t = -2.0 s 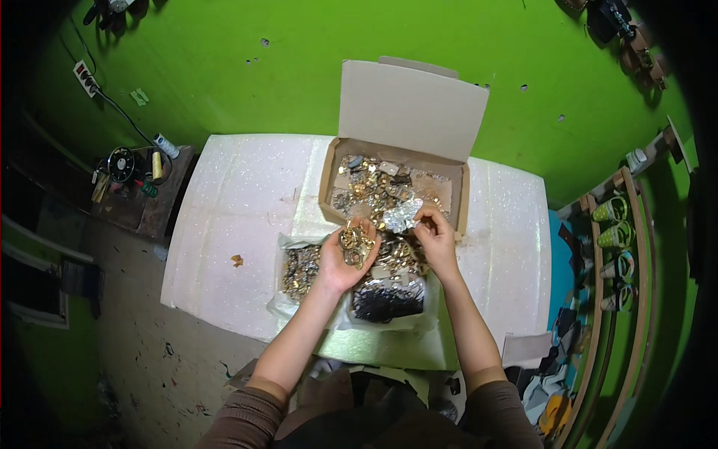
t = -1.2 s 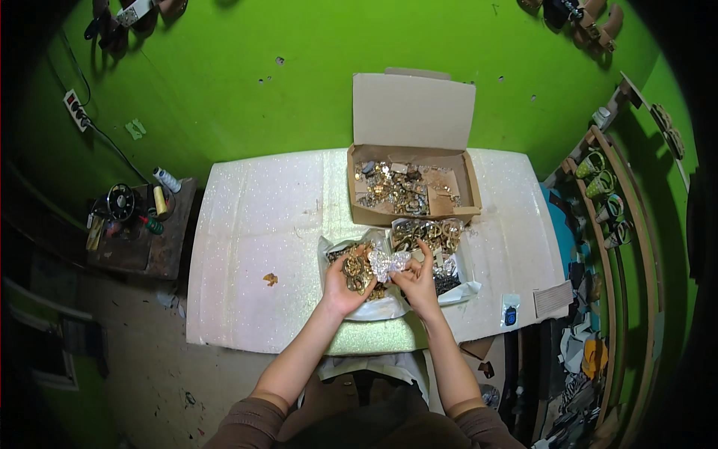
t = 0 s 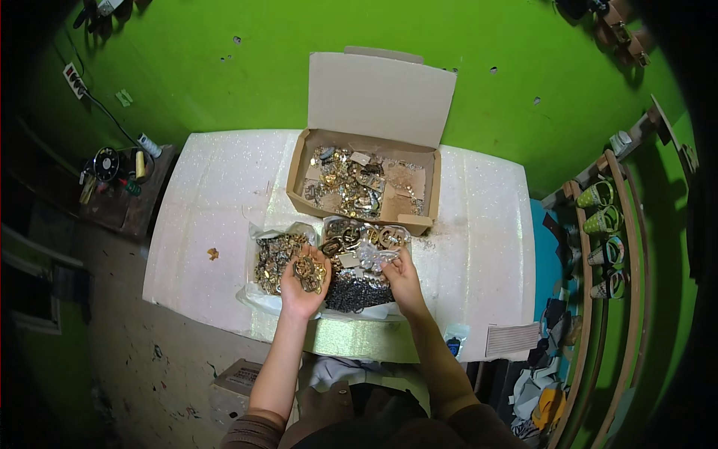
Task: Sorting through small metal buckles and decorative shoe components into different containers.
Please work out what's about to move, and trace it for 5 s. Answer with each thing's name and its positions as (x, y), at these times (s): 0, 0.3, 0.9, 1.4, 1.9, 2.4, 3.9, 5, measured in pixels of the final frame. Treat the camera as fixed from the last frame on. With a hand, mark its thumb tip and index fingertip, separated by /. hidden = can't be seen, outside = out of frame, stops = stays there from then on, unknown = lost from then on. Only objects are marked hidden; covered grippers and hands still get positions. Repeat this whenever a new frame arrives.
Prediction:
handful of gold buckles: (309, 271) (307, 270) (296, 264) (274, 256) (276, 267) (309, 272) (299, 271) (261, 266)
silver rhinestone ornament: (374, 256) (368, 252) (357, 262) (348, 270) stops
square gold buckle: hidden hidden hidden hidden hidden (317, 286) (301, 284) hidden
left hand: (298, 256)/(304, 247) (296, 254)/(302, 244) (285, 248)/(295, 239) (268, 240)/(278, 238) (274, 254)/(282, 251) (304, 256)/(316, 251) (288, 259)/(296, 255) (262, 250)/(270, 250)
right hand: (380, 263)/(382, 249) (374, 261)/(376, 248) (335, 270)/(341, 256) (271, 272)/(275, 268) (270, 282)/(266, 272) (320, 279)/(322, 265) (354, 275)/(353, 259) (255, 274)/(260, 257)

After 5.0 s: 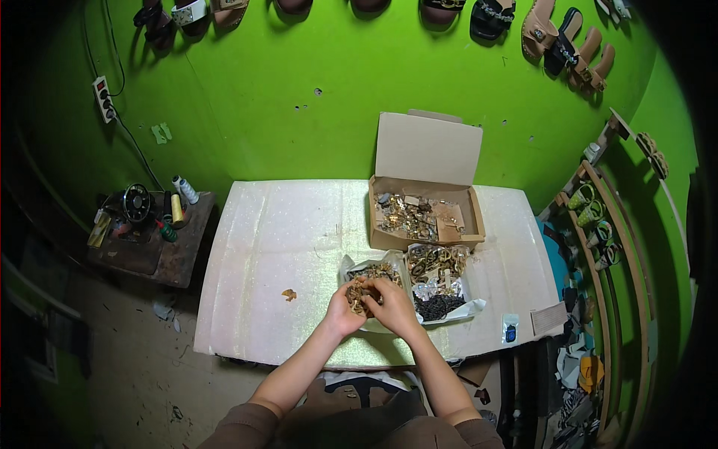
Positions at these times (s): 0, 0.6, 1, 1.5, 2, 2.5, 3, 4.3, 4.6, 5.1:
handful of gold buckles: (357, 296) (380, 286) (402, 293) (396, 294) (392, 295) (374, 297) (359, 294) (371, 287) (369, 288) (365, 290)
square gold buckle: hidden hidden (409, 296) (406, 298) (400, 300) (380, 305) (361, 302) (372, 294) (368, 294) (365, 302)
left hand: (356, 282)/(367, 280) (377, 274)/(385, 270) (391, 282)/(398, 274) (383, 284)/(388, 275) (377, 287)/(383, 278) (362, 285)/(370, 278) (349, 283)/(357, 276) (366, 279)/(376, 274) (361, 282)/(373, 277) (357, 283)/(366, 278)
right hand: (367, 298)/(369, 283) (394, 286)/(393, 277) (443, 270)/(440, 266) (427, 277)/(423, 274) (419, 287)/(418, 281) (391, 294)/(390, 289) (376, 296)/(378, 287) (384, 295)/(390, 285) (380, 294)/(388, 289) (375, 305)/(375, 299)

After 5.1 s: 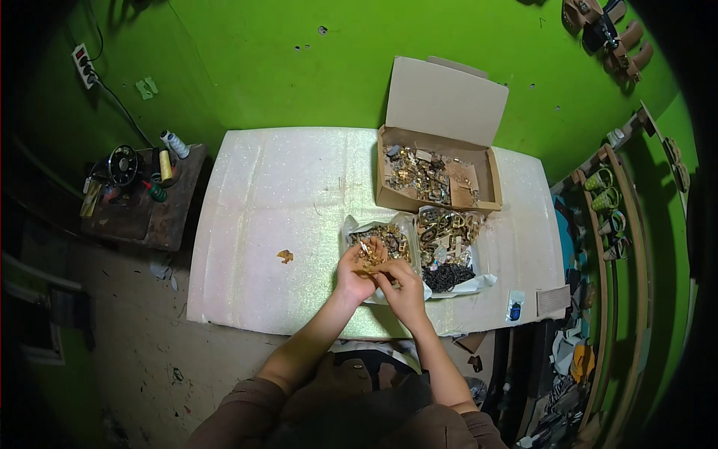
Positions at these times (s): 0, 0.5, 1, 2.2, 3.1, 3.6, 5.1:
handful of gold buckles: (368, 254) (374, 254) (395, 254) (398, 263) (368, 258) (382, 254) (428, 265)
square gold buckle: (368, 271) (383, 275) (462, 248) (472, 252) hidden hidden hidden
left hand: (360, 245)/(369, 240) (366, 244)/(373, 239) (383, 247)/(390, 240) (386, 255)/(389, 250) (359, 245)/(361, 239) (370, 245)/(374, 238) (414, 255)/(418, 248)
right hand: (379, 274)/(379, 268) (395, 288)/(393, 280) (472, 257)/(470, 251) (420, 261)/(417, 255) (408, 268)/(402, 265) (468, 254)/(462, 249) (446, 264)/(444, 260)

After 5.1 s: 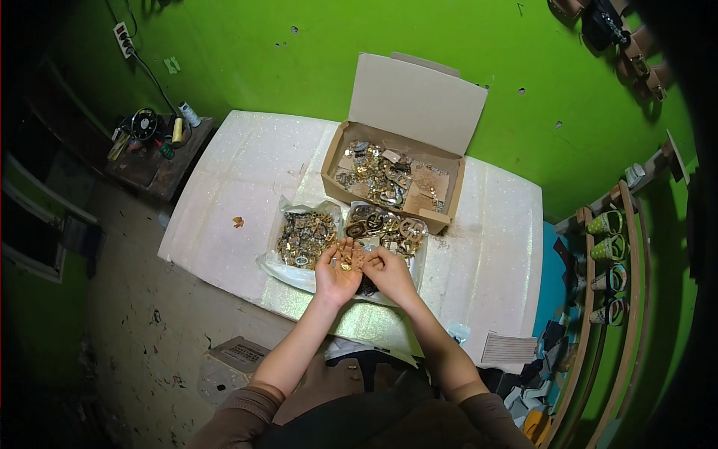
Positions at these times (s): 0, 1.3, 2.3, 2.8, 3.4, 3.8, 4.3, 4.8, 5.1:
handful of gold buckles: (348, 260) (315, 251) hidden hidden hidden hidden hidden hidden hidden
left hand: (334, 246)/(342, 241) (308, 233)/(325, 226) (283, 220)/(296, 210) (349, 192)/(354, 181) (364, 174)/(364, 165) (357, 178)/(356, 169) stops
right hand: (365, 264)/(367, 260) (377, 248)/(374, 241) (321, 251)/(320, 245) (407, 216)/(406, 211) (387, 196)/(383, 193) (397, 186)/(393, 179) (406, 170)/(402, 160) (387, 196)/(382, 192) (415, 182)/(411, 181)

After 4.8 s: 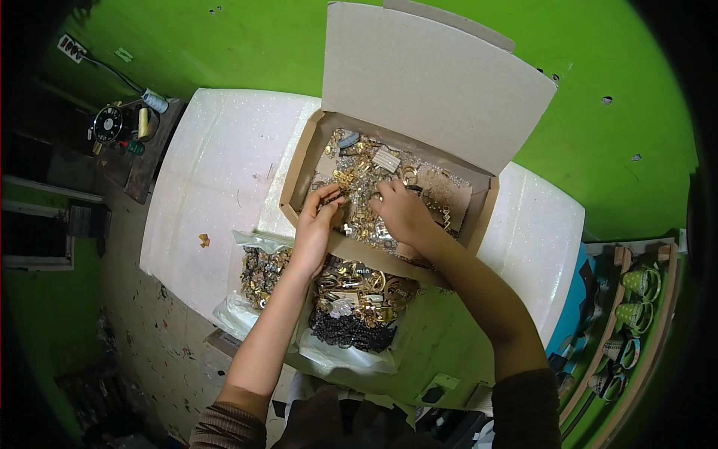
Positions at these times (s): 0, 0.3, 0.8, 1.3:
pale ring buckle: hidden (407, 212) (414, 216) (421, 220)
left hand: (334, 202)/(336, 186) (338, 202)/(341, 187) (339, 204)/(345, 187) (334, 177)/(345, 161)
right hand: (385, 213)/(379, 205) (423, 203)/(418, 202) (390, 209)/(396, 190) (439, 196)/(439, 181)

